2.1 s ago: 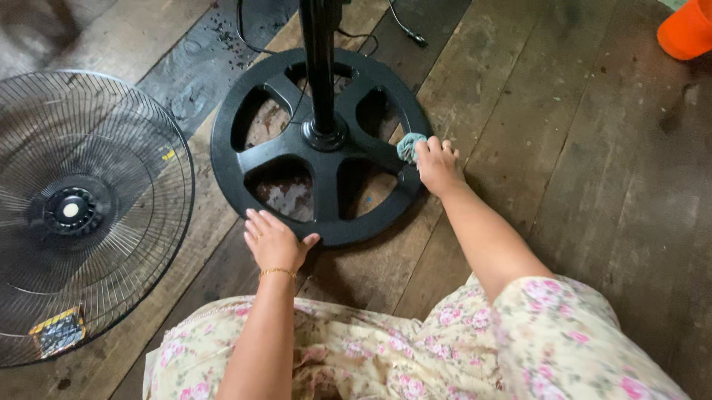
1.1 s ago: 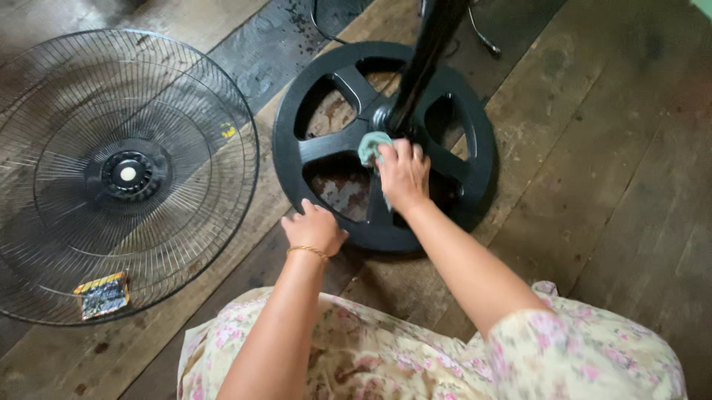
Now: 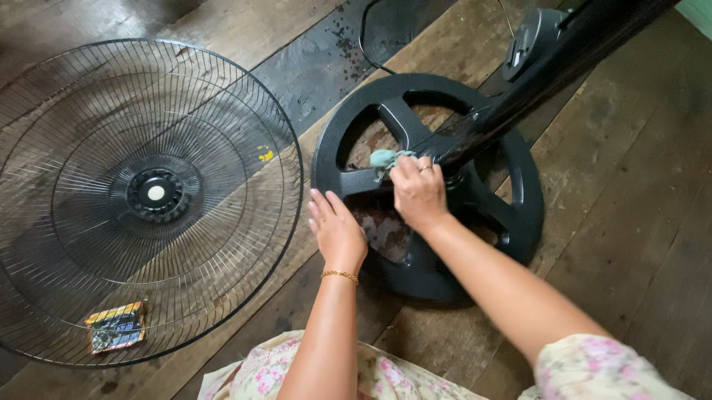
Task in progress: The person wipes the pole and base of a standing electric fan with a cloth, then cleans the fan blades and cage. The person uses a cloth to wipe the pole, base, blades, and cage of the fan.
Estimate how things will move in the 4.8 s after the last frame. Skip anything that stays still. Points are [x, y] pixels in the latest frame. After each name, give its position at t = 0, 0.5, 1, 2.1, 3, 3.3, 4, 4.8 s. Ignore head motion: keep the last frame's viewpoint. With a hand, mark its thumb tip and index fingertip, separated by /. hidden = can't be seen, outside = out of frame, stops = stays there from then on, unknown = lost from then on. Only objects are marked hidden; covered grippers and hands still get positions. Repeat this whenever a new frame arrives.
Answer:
light teal cleaning cloth: [387, 161] [390, 156] [419, 263] hidden hidden [419, 201] [442, 114] [496, 184]
left hand: [352, 224]/[326, 190] [354, 225]/[326, 188] [358, 228]/[324, 189] [483, 162]/[475, 122] [485, 156]/[480, 112] [487, 159]/[480, 115] [483, 157]/[472, 121] [452, 177]/[442, 144]
right hand: [396, 181]/[394, 179] [396, 176]/[398, 177] [423, 274]/[430, 269] [459, 180]/[463, 164] [398, 186]/[404, 171] [418, 215]/[419, 197] [448, 137]/[460, 121] [494, 212]/[500, 192]

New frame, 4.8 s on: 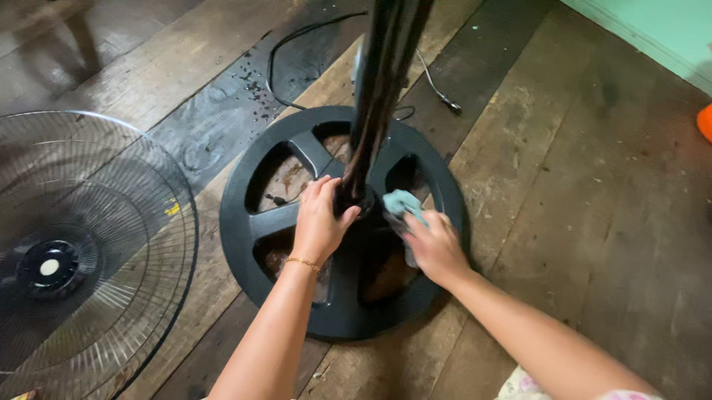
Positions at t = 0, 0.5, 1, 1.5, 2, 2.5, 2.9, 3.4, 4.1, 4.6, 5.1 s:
light teal cleaning cloth: [403, 209] [391, 200] [398, 131] [445, 211] [372, 290] [320, 211] [323, 309] [331, 225] [237, 264] [230, 231] [322, 268]
left hand: [355, 211]/[337, 180] [356, 218]/[329, 186] [363, 218]/[327, 186] [363, 227]/[310, 200] [326, 313]/[306, 278] [330, 330]/[312, 300] [318, 333]/[263, 282] [321, 326]/[262, 282] [253, 277]/[233, 263] [265, 273]/[238, 252] [287, 291]/[240, 253]
right hand: [407, 237]/[407, 216] [397, 220]/[394, 201] [397, 138]/[396, 122] [443, 228]/[450, 213] [369, 270]/[376, 274] [325, 239]/[322, 219] [330, 340]/[324, 323] [337, 247]/[337, 224] [243, 297]/[243, 277] [245, 260]/[240, 243] [338, 289]/[330, 279]

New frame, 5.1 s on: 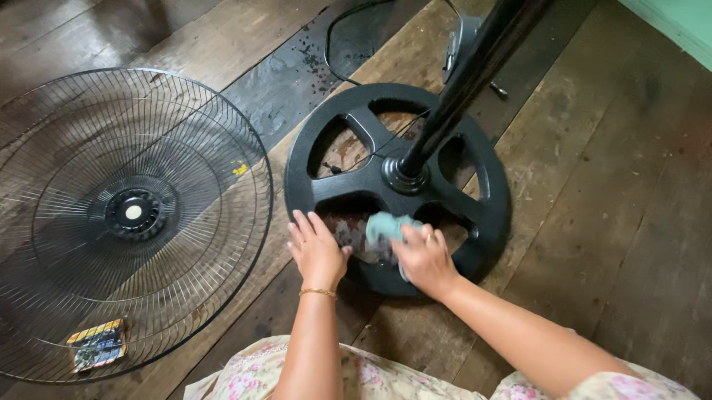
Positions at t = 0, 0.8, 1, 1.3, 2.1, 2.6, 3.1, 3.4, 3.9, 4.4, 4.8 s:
light teal cleaning cloth: [387, 231] [387, 273] [382, 258] [392, 188] [426, 239] [407, 219] [391, 215] [397, 238] [393, 216] [426, 173] [421, 181]
left hand: [348, 250]/[309, 213] [356, 252]/[309, 212] [357, 254]/[309, 211] [356, 254]/[310, 212] [430, 266]/[426, 236] [375, 245]/[362, 230] [376, 281]/[367, 262] [374, 219]/[360, 198] [416, 176]/[403, 141] [441, 150]/[431, 113] [442, 149]/[433, 111]
right hand: [400, 251]/[394, 242] [389, 303]/[387, 282] [392, 277]/[389, 267] [399, 201]/[398, 184] [437, 256]/[439, 229] [403, 243]/[396, 228] [397, 208]/[395, 202] [388, 258]/[394, 240] [384, 235]/[378, 222] [427, 167]/[427, 151] [406, 115]/[401, 118]

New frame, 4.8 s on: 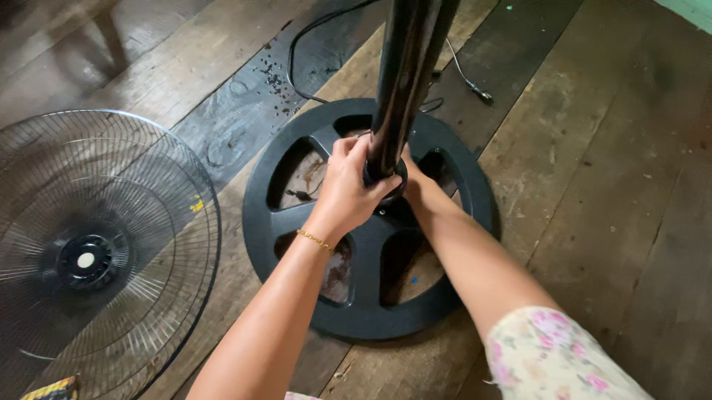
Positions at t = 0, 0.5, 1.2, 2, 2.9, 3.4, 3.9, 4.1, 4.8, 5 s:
light teal cleaning cloth: [388, 212] [380, 225] [383, 225] [399, 189] [442, 241] [425, 146] [395, 163] [424, 135] [422, 283] [401, 304]
left hand: [396, 182]/[381, 138] [398, 185]/[378, 143] [398, 184]/[379, 147] [393, 186]/[373, 154] [380, 225]/[339, 200] [390, 245]/[349, 211] [390, 250]/[350, 217] [388, 249]/[348, 217] [371, 281]/[346, 254] [380, 303]/[360, 275]
right hand: [369, 136]/[365, 138] [379, 249]/[383, 228] [389, 236]/[386, 227] [407, 200]/[394, 174] [448, 250]/[451, 235] [433, 127]/[434, 121] [393, 146]/[395, 139] [429, 131]/[434, 125] [420, 283]/[427, 278] [393, 311]/[395, 310]

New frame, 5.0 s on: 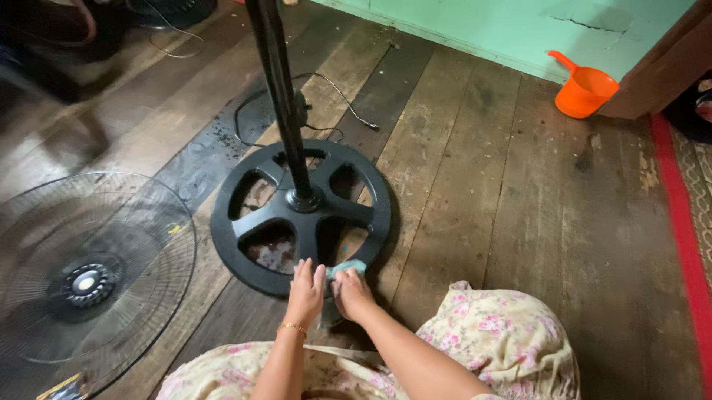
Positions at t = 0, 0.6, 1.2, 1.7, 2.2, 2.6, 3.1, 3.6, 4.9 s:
light teal cleaning cloth: [343, 276] [242, 99] [261, 65] outside [282, 129] [293, 190] [276, 131] outside [315, 196]
left hand: [323, 269]/[308, 258] [245, 105]/[233, 86] [296, 77]/[273, 66] outside [315, 131]/[293, 134] [318, 192]/[298, 192] [255, 130]/[285, 122] [256, 62]/[273, 52] [300, 28]/[271, 26]
right hand: [338, 282]/[340, 282] [343, 108]/[324, 110] [303, 45]/[288, 64] [316, 51]/[302, 68] [300, 58]/[290, 70] [265, 71]/[281, 81] [281, 137]/[284, 87] outside [299, 196]/[323, 185]

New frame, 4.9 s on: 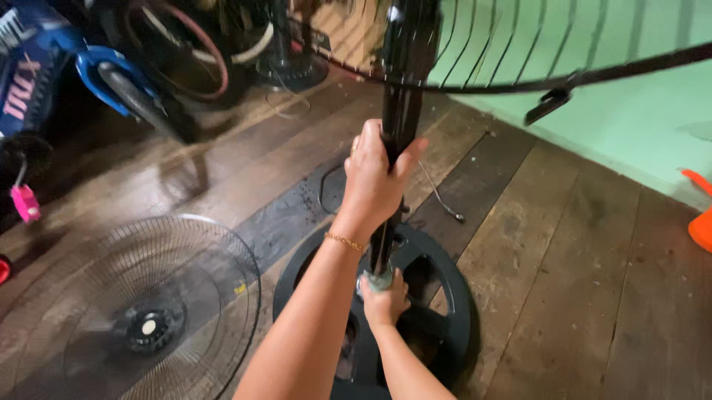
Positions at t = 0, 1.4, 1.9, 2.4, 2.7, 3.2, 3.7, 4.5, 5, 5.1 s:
light teal cleaning cloth: [378, 281] [406, 178] [383, 265] [384, 293] [421, 284] [413, 144] [445, 136] [467, 205] [425, 298] [418, 311]
black standing fan with blue blades: [396, 161] [396, 161] [396, 161] [396, 161] [396, 161] [422, 76] [454, 54] [561, 113] stops
left hand: [422, 146]/[390, 136] [372, 147]/[370, 127] [416, 166]/[392, 136] [419, 176]/[398, 141] [413, 191]/[396, 158] [422, 209]/[404, 193] [458, 208]/[421, 185] [409, 168]/[408, 156] [497, 155]/[461, 137] [492, 160]/[459, 136]
right hand: [362, 278]/[389, 271] [376, 180]/[400, 173] [364, 255]/[374, 253] [369, 298]/[387, 291] [417, 283]/[428, 282] [378, 127]/[395, 126] [416, 137]/[412, 135] [428, 205]/[453, 168] [400, 282]/[411, 276] [397, 302]/[413, 285]

